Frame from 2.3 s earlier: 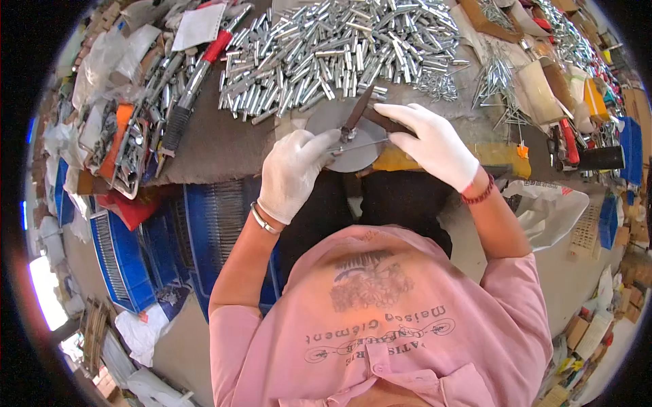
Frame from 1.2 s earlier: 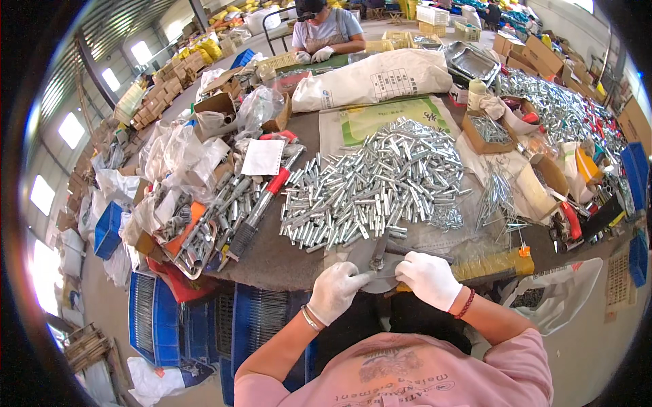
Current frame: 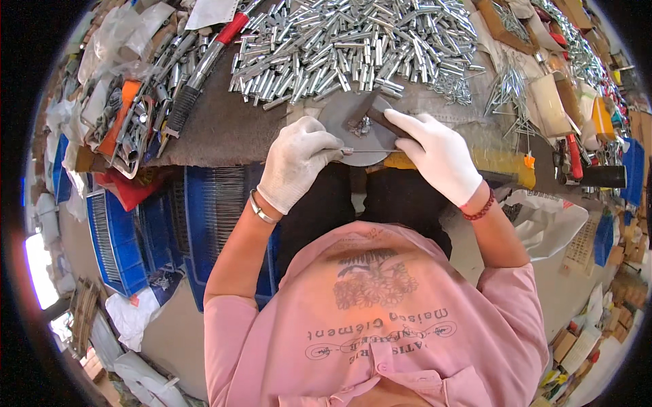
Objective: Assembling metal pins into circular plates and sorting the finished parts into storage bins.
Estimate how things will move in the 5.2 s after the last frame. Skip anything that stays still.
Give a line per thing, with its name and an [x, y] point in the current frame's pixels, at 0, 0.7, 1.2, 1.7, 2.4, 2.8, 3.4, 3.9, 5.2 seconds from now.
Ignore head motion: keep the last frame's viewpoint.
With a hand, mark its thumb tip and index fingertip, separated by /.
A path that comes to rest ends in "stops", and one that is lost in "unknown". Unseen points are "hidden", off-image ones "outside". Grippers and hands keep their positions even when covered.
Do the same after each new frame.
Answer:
metal socket with attached rod: [351, 152] [344, 164] [246, 190] hidden hidden hidden hidden hidden hidden
thin metal rod: hidden hidden hidden hidden hidden hidden [483, 119] [366, 148] [373, 148]
left hand: [337, 156]/[336, 149] [340, 172]/[320, 140] [240, 189]/[228, 182] [219, 171]/[210, 176] [217, 126]/[214, 118] [285, 102]/[292, 76] [338, 150]/[342, 143] [340, 153]/[341, 147] [341, 156]/[339, 149]
right hand: [404, 145]/[393, 112] [362, 204]/[358, 191] [401, 153]/[389, 136] [406, 158]/[393, 143] [384, 158]/[373, 149] [407, 170]/[404, 156] [485, 117]/[484, 116] [385, 150]/[383, 150] [447, 104]/[449, 106]

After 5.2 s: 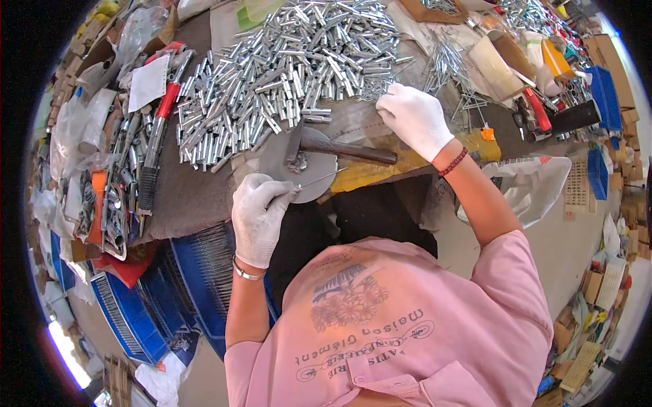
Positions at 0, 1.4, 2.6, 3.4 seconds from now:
hammer with dark handle: [336, 150] [336, 150] [316, 144] [308, 156]
right hand: [385, 107]/[387, 108] [310, 182]/[306, 180] [339, 153]/[324, 132] [343, 168]/[321, 148]

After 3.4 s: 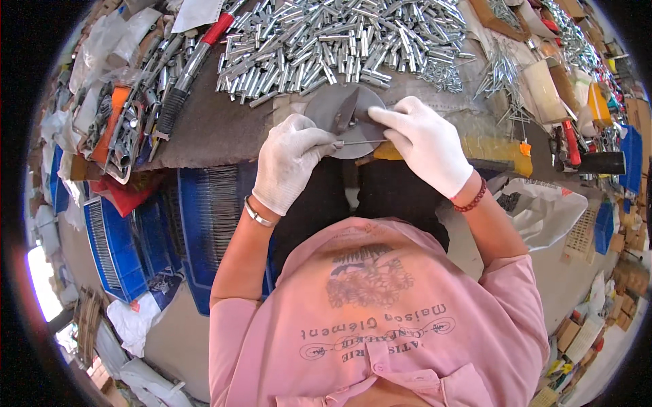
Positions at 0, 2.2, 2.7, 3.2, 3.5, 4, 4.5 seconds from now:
hammer with dark handle: [361, 114] [382, 110] stops
short silver metal socket: hidden hidden hidden [310, 132] [323, 141] [327, 141] [330, 142]
thin metal rod: hidden hidden hidden hidden [425, 110] [355, 140] [354, 139]
left hand: [331, 151]/[330, 143] [201, 129]/[197, 126] [263, 106]/[262, 102] [291, 122]/[301, 111] [312, 140]/[318, 132] [325, 145]/[326, 137] [323, 148]/[323, 139]
right hand: [389, 136]/[374, 111] [390, 151]/[378, 142] [417, 156]/[415, 146] [496, 107]/[497, 109] [424, 118]/[420, 99] [383, 140]/[384, 141] [377, 139]/[378, 141]

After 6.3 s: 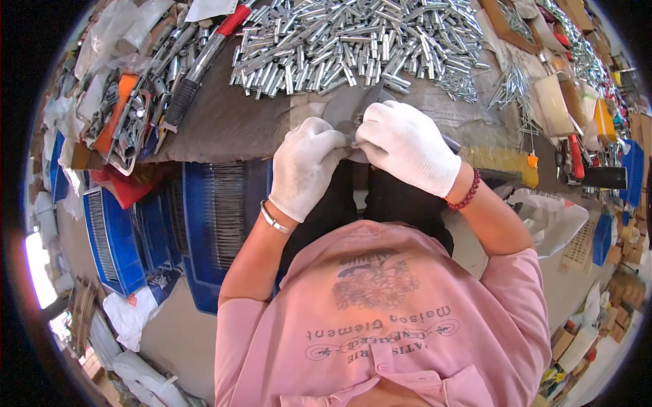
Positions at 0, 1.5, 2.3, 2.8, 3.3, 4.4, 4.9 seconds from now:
short silver metal socket: [348, 146] [347, 150] [262, 157] hidden hidden hidden hidden
thin metal rod: hidden [369, 160] [291, 190] hidden hidden hidden hidden
handful of silver metal sockets: hidden hidden hidden hidden [276, 88] [278, 115] [270, 110]
left hand: [341, 151]/[342, 146] [342, 155]/[343, 146] [271, 172]/[254, 155] [220, 177]/[219, 176] [201, 177]/[199, 182] [285, 124]/[273, 111] [256, 90]/[246, 73]
right hand: [368, 144]/[370, 143] [387, 173]/[393, 166] [404, 158]/[394, 129] [415, 152]/[400, 133] [401, 159]/[392, 147] [389, 156]/[380, 147] [392, 155]/[383, 146]

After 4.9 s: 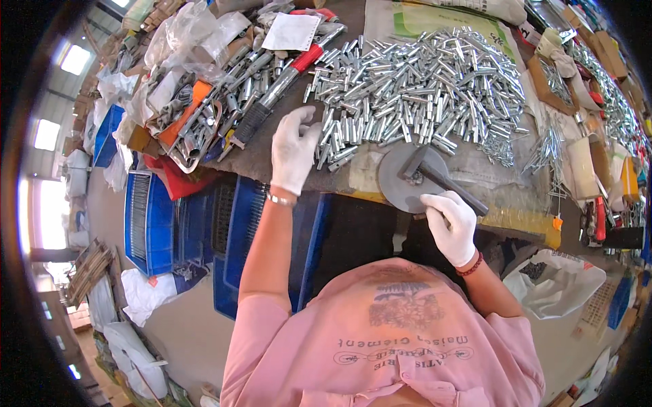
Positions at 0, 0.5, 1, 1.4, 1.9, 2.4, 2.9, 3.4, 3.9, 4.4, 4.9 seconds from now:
short silver metal socket: hidden hidden [338, 133] [398, 188] [393, 190] [395, 191] stops
thin metal rod: hidden hidden hidden [462, 193] [412, 192] [410, 193] [415, 194] [420, 194] [425, 195] stops
left hand: [321, 128]/[314, 109] [313, 115]/[308, 95] [332, 130]/[336, 111] [387, 188]/[396, 183] [390, 192]/[393, 186] [391, 195]/[393, 187] stops
right hand: [431, 207]/[425, 198] [478, 201]/[479, 193] [548, 191]/[549, 193] [487, 192]/[487, 188] [431, 197]/[429, 197] [429, 198]/[425, 195] [422, 203]/[418, 199] [498, 164]/[496, 161] [489, 168]/[492, 165] [415, 195]/[415, 193] [413, 196]/[414, 194]

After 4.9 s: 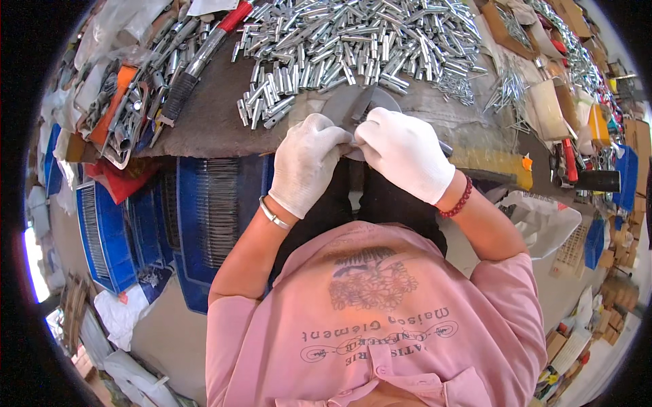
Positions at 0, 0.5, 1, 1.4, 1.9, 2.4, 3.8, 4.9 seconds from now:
hammer with dark handle: [371, 102] [391, 115] [383, 130] [366, 152] [373, 138] [391, 113] stops
left hand: [344, 149]/[345, 143] [344, 148]/[342, 141] [339, 148]/[340, 141] [340, 152]/[339, 145] [340, 153]/[340, 144] [341, 154]/[341, 147] [217, 175]/[208, 177] [226, 170]/[226, 172]
right hand: [367, 145]/[368, 142] [407, 133]/[399, 108] [402, 156]/[389, 124] [402, 171]/[379, 148] [404, 165]/[380, 138] [398, 152]/[400, 137] [417, 148]/[406, 124] [416, 141]/[404, 133]

